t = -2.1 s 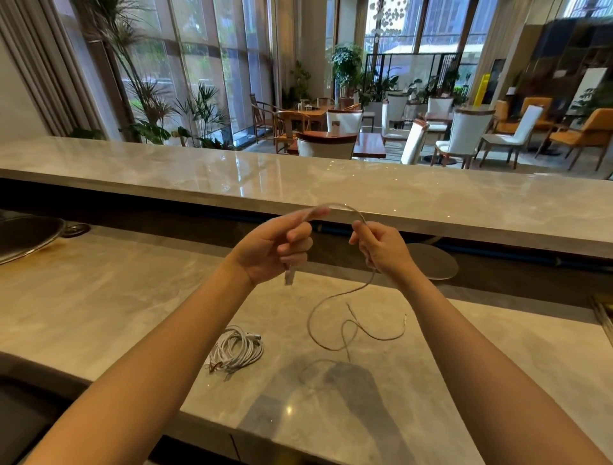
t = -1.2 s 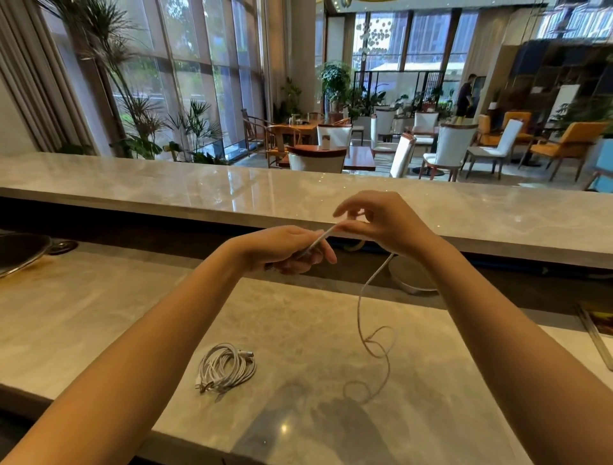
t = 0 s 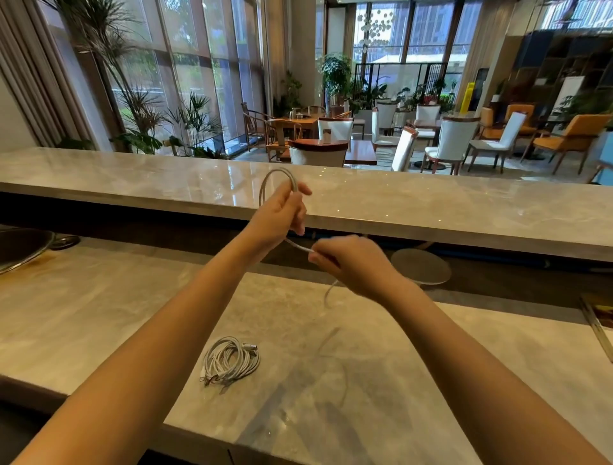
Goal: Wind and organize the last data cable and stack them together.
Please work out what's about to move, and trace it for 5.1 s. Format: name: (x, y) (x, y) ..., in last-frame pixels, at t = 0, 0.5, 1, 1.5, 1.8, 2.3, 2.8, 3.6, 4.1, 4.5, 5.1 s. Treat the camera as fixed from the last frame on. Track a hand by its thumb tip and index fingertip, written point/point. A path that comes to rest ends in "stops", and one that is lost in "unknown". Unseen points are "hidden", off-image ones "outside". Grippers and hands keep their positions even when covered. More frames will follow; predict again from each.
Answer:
white data cable: (287, 216) (311, 248) (314, 240) (313, 255) (314, 260) (307, 260) (292, 251) (304, 249) (299, 252) (305, 256) (319, 275)
left hand: (299, 192)/(312, 197) (298, 216)/(305, 231) (294, 214)/(300, 229) (296, 232)/(305, 245) (294, 234)/(304, 246) (283, 230)/(292, 241) (266, 237)/(285, 236) (284, 249)/(290, 243) (281, 249)/(279, 249) (287, 264)/(279, 253) (281, 265)/(292, 267)
right hand: (310, 255)/(310, 256) (343, 219)/(340, 217) (334, 221)/(311, 238) (320, 250)/(323, 259) (320, 267)/(323, 266) (349, 275)/(348, 284) (361, 276)/(362, 281) (320, 254)/(314, 250) (317, 258)/(310, 256) (325, 255)/(317, 252) (332, 266)/(327, 264)

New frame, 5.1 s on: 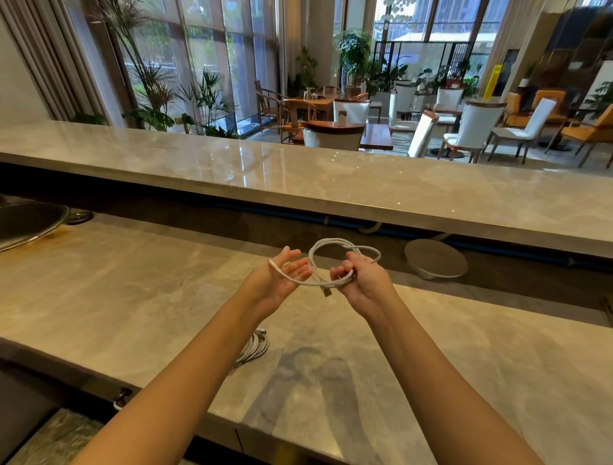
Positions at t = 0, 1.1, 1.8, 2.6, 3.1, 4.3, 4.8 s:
white data cable: (333, 264) (356, 245) (338, 257) (312, 266) (312, 285) (294, 285) (269, 301)
left hand: (294, 251)/(306, 254) (272, 291)/(284, 295) (315, 230)/(320, 254) (307, 237)/(312, 252) (311, 261)/(323, 266) (281, 261)/(287, 266) (256, 294)/(258, 285)
right hand: (348, 255)/(342, 252) (376, 240)/(370, 243) (358, 257)/(351, 257) (329, 268)/(332, 253) (354, 238)/(342, 242) (305, 277)/(296, 280) (282, 296)/(283, 297)

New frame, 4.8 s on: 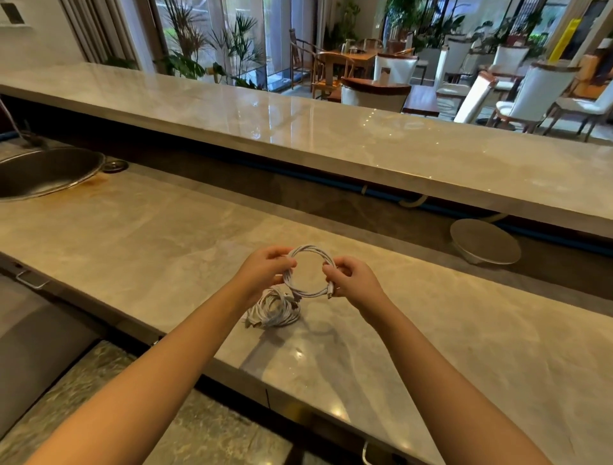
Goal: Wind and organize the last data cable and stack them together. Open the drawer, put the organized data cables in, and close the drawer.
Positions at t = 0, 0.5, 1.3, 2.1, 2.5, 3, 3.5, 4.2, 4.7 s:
white data cable: (309, 271) (267, 292) (264, 281) (291, 275) (394, 292) (535, 448) (471, 450) (438, 444) (436, 443)
bundle of coiled white cables: (274, 308) (274, 308) (279, 301) (303, 289) (399, 301) (502, 427) (440, 422) (426, 425) (426, 427)
left hand: (296, 263)/(298, 253) (262, 288)/(251, 280) (280, 293)/(273, 301) (300, 270)/(309, 279) (398, 275)/(403, 294) (479, 384)/(488, 405) (411, 371)/(419, 390) (401, 370)/(412, 388) (402, 370)/(412, 388)
right hand: (324, 268)/(324, 269) (289, 294)/(295, 289) (301, 291)/(296, 291) (322, 284)/(318, 279) (424, 299)/(415, 290) (512, 416)/(504, 411) outside outside outside

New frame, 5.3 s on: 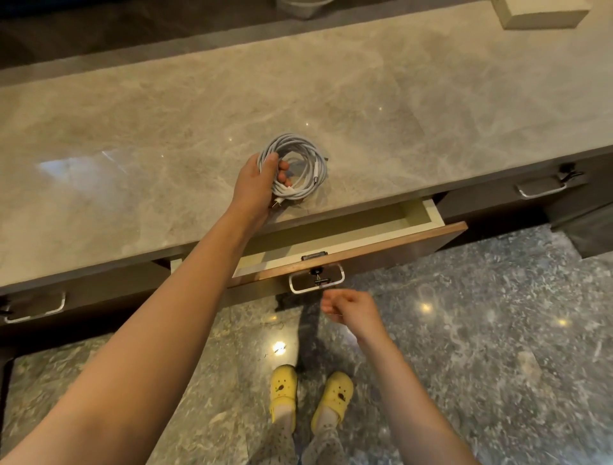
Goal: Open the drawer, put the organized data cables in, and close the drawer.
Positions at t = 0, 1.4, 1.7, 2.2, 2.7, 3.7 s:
white data cable: (293, 167) (324, 302) (314, 304) (297, 339) (297, 339) hidden
bundle of coiled white cables: (292, 171) (323, 306) (313, 308) (297, 345) (297, 345) hidden
wooden drawer with metal handle: (314, 257) (325, 297) (326, 308) (326, 308) (320, 284) (306, 236)
left hand: (273, 155)/(286, 164) (291, 263)/(299, 268) (290, 265)/(291, 266) (313, 330)/(293, 286) (297, 314)/(302, 297) (247, 252)/(260, 245)
right hand: (332, 292)/(321, 295) (336, 316)/(355, 306) (342, 326)/(360, 319) (340, 329)/(357, 318) (366, 319)/(368, 304) (355, 231)/(347, 228)

